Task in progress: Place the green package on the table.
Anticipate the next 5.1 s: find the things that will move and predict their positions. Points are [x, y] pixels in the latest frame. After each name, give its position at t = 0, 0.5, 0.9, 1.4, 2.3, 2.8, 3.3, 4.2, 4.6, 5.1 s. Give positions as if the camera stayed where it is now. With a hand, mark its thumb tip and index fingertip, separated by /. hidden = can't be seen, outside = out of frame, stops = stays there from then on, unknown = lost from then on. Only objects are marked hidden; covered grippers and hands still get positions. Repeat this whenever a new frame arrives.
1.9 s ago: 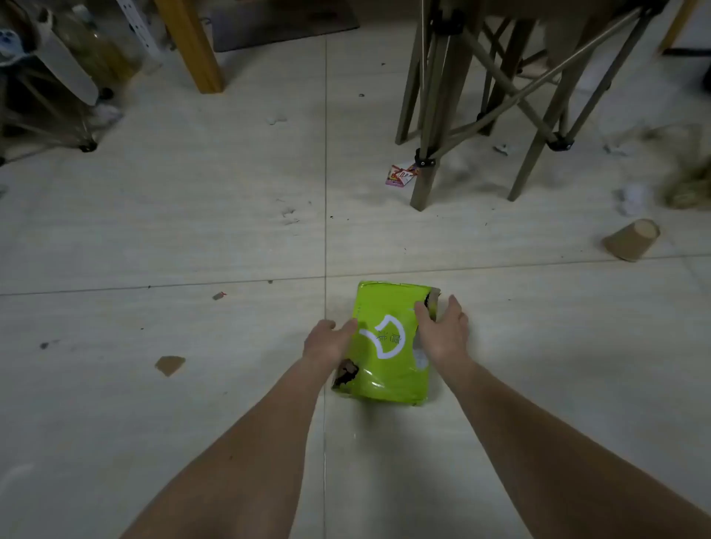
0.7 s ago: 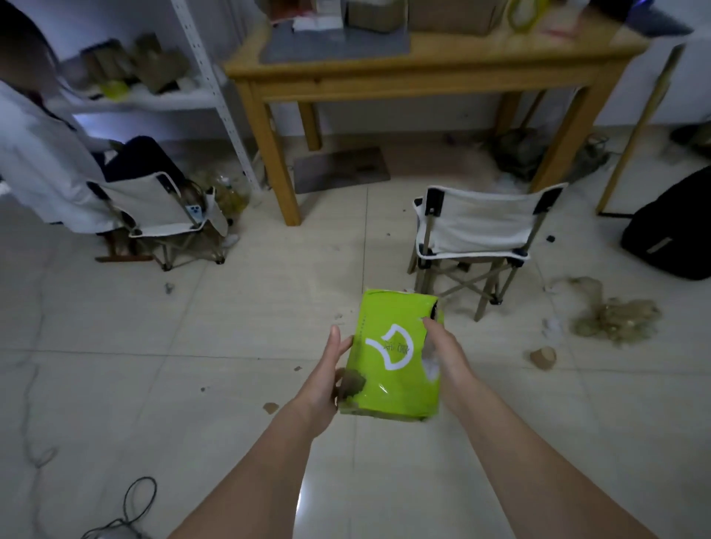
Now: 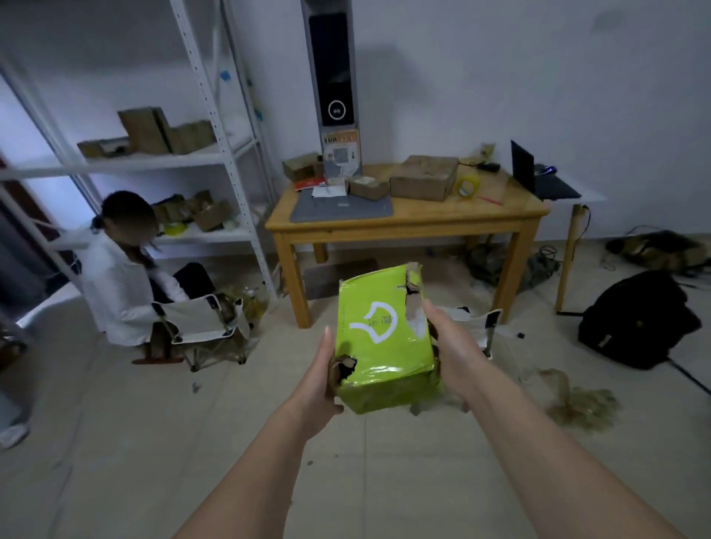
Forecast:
green package: [384, 339] [314, 326] [292, 305] [337, 260] [304, 214] [307, 204] [335, 172] [329, 155] [335, 154] [365, 146]
left hand: [331, 328]/[369, 342] [281, 342]/[297, 312] [247, 284]/[278, 295] [296, 246]/[319, 257] [273, 197]/[289, 213] [279, 193]/[292, 205] [312, 168]/[321, 180] [305, 140]/[320, 156] [324, 148]/[329, 151] [356, 142]/[359, 148]
right hand: [419, 299]/[408, 306] [354, 286]/[358, 284] [330, 280]/[340, 270] [365, 234]/[367, 231] [319, 197]/[329, 205] [319, 185]/[320, 196] [347, 158]/[342, 165] [343, 152]/[336, 157] [348, 150]/[341, 156] [373, 140]/[374, 150]

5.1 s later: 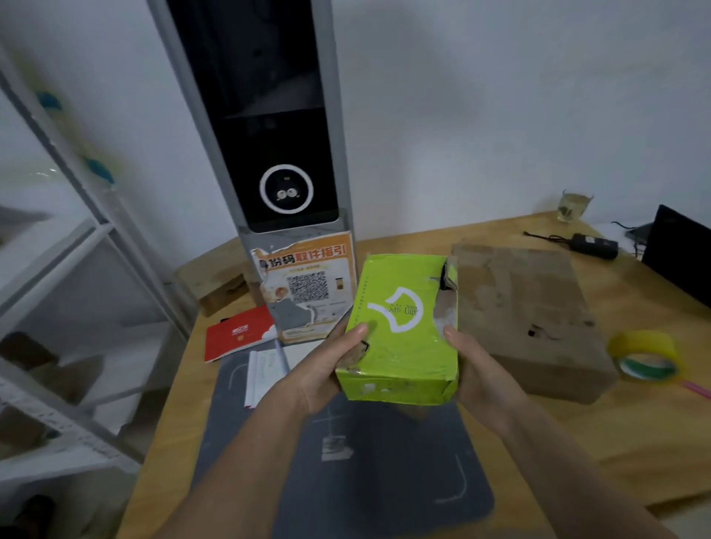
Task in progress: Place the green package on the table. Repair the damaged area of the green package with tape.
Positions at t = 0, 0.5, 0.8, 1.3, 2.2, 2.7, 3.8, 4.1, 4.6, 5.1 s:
green package: [400, 329] [431, 297] [450, 285] [490, 249] [469, 274] [500, 355] [592, 466] [586, 469] [584, 473] [595, 478]
left hand: [372, 327]/[375, 319] [416, 299]/[409, 297] [431, 288]/[417, 284] [504, 267]/[468, 252] [454, 287]/[426, 275] [512, 372]/[448, 354] [576, 488]/[538, 466] [575, 497]/[570, 491] [547, 478]/[525, 445] [561, 499]/[544, 452]
right hand: [441, 329]/[424, 324] [470, 295]/[450, 294] [479, 288]/[484, 277] [488, 280]/[523, 228] [475, 325]/[469, 291] [520, 419]/[514, 390] [623, 430]/[601, 429] [604, 414]/[582, 418] [602, 425]/[590, 411] [577, 459]/[559, 461]

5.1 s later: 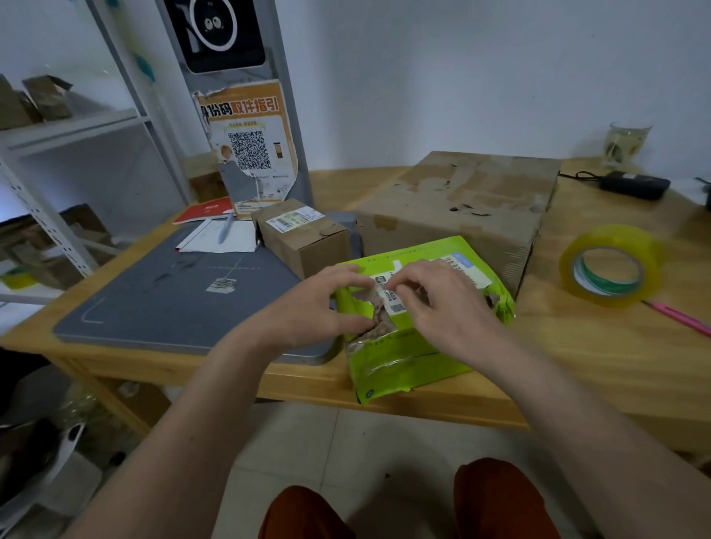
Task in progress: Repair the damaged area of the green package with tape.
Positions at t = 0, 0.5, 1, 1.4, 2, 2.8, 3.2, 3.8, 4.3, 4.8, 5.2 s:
left hand: [370, 325]/[378, 284] [372, 327]/[383, 303] [373, 325]/[366, 327] [369, 322]/[372, 318] [374, 325]/[364, 290] [370, 317]/[361, 315] [363, 317]/[363, 308] [366, 307]/[365, 309] [365, 304]/[369, 305] [367, 339]/[359, 330] [359, 327]/[357, 334]
right hand: [400, 283]/[384, 287] [408, 300]/[390, 312] [408, 298]/[391, 309] [397, 308]/[384, 314] [370, 310]/[371, 302] [366, 315]/[365, 300] [363, 314]/[369, 303] [372, 299]/[367, 294] [378, 299]/[367, 302] [373, 323]/[359, 327] [352, 332]/[360, 327]

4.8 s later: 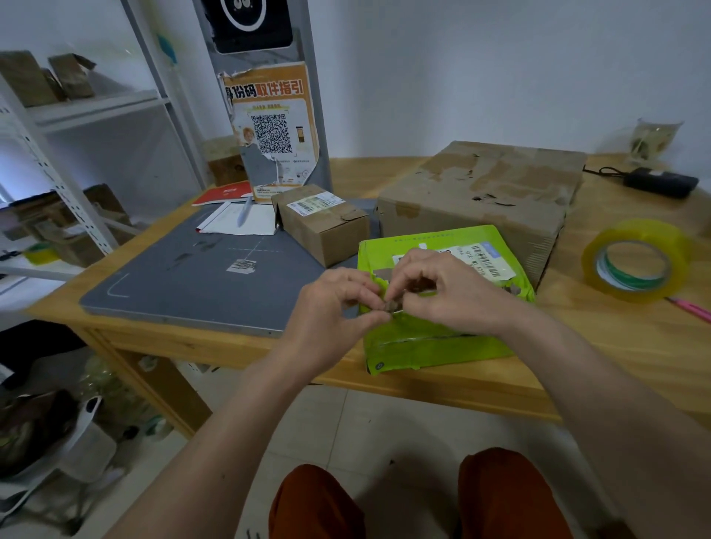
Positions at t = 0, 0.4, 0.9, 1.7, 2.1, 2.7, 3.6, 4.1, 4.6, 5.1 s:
green package: [443, 299] [442, 299] [442, 298] [443, 297] [442, 295] [447, 294] [446, 293] [443, 288] [429, 286] [430, 284]
left hand: [391, 320]/[384, 310] [384, 308]/[381, 315] [380, 306]/[378, 296] [372, 311]/[375, 301] [384, 301]/[381, 298] [393, 286]/[402, 270] [398, 293]/[387, 286] [394, 275]/[393, 250] [502, 297]/[497, 283] [500, 279]/[494, 281]
right hand: [398, 304]/[385, 307] [378, 312]/[387, 307] [379, 297]/[386, 303] [397, 305]/[398, 300] [397, 298]/[392, 294] [402, 303]/[407, 288] [417, 309]/[416, 289] [444, 308]/[434, 278] [511, 304]/[500, 284] [498, 293]/[508, 290]

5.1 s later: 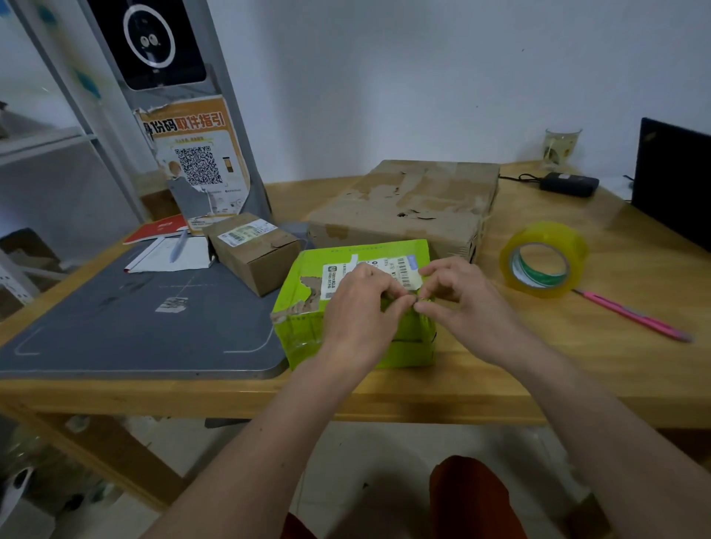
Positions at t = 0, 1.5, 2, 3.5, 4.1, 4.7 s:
roll of yellowish clear tape: [542, 259] [542, 259] [542, 259] [562, 261] [575, 285] [551, 288]
left hand: [412, 293]/[407, 296] [397, 301]/[394, 302] [401, 296]/[404, 298] [508, 360]/[492, 317] [517, 316]/[509, 266] [498, 333]/[484, 310]
right hand: [412, 307]/[417, 305] [416, 287]/[423, 274] [415, 274]/[423, 274] [566, 275]/[577, 274] [542, 303]/[532, 291] [519, 322]/[506, 303]

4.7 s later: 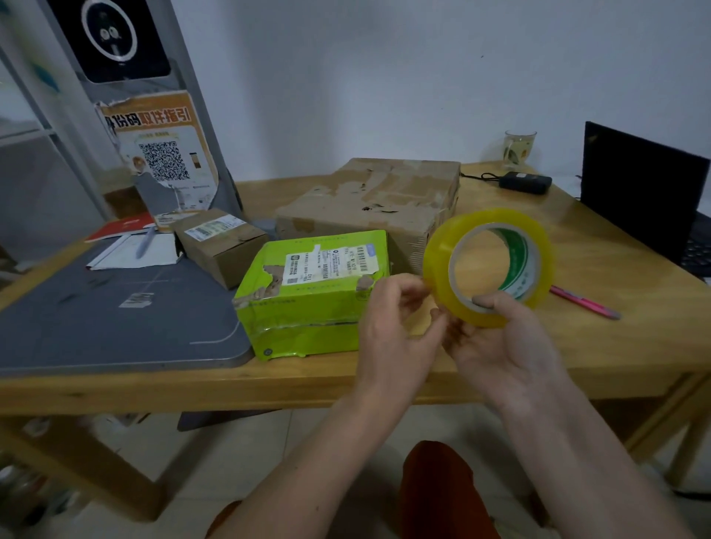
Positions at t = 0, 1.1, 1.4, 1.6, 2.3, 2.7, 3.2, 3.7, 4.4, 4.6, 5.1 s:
roll of yellowish clear tape: [489, 268] [453, 287] [454, 294] [449, 296] [430, 292] [434, 290] [450, 266] [449, 286] [475, 288] [482, 291] [497, 306]
left hand: [444, 311]/[430, 290] [411, 297]/[410, 276] [403, 295]/[405, 294] [398, 297]/[398, 298] [389, 295]/[390, 293] [398, 288]/[395, 291] [390, 308]/[396, 303] [398, 328]/[398, 326] [327, 309]/[333, 312] [339, 303]/[338, 313] [429, 320]/[412, 316]
right hand: [462, 300]/[452, 284] [439, 298]/[404, 301] [434, 303]/[401, 307] [431, 308]/[397, 308] [432, 306]/[396, 315] [433, 302]/[399, 313] [433, 294]/[410, 283] [426, 296]/[414, 278] [470, 290]/[468, 275] [481, 293]/[481, 280] [510, 314]/[507, 268]

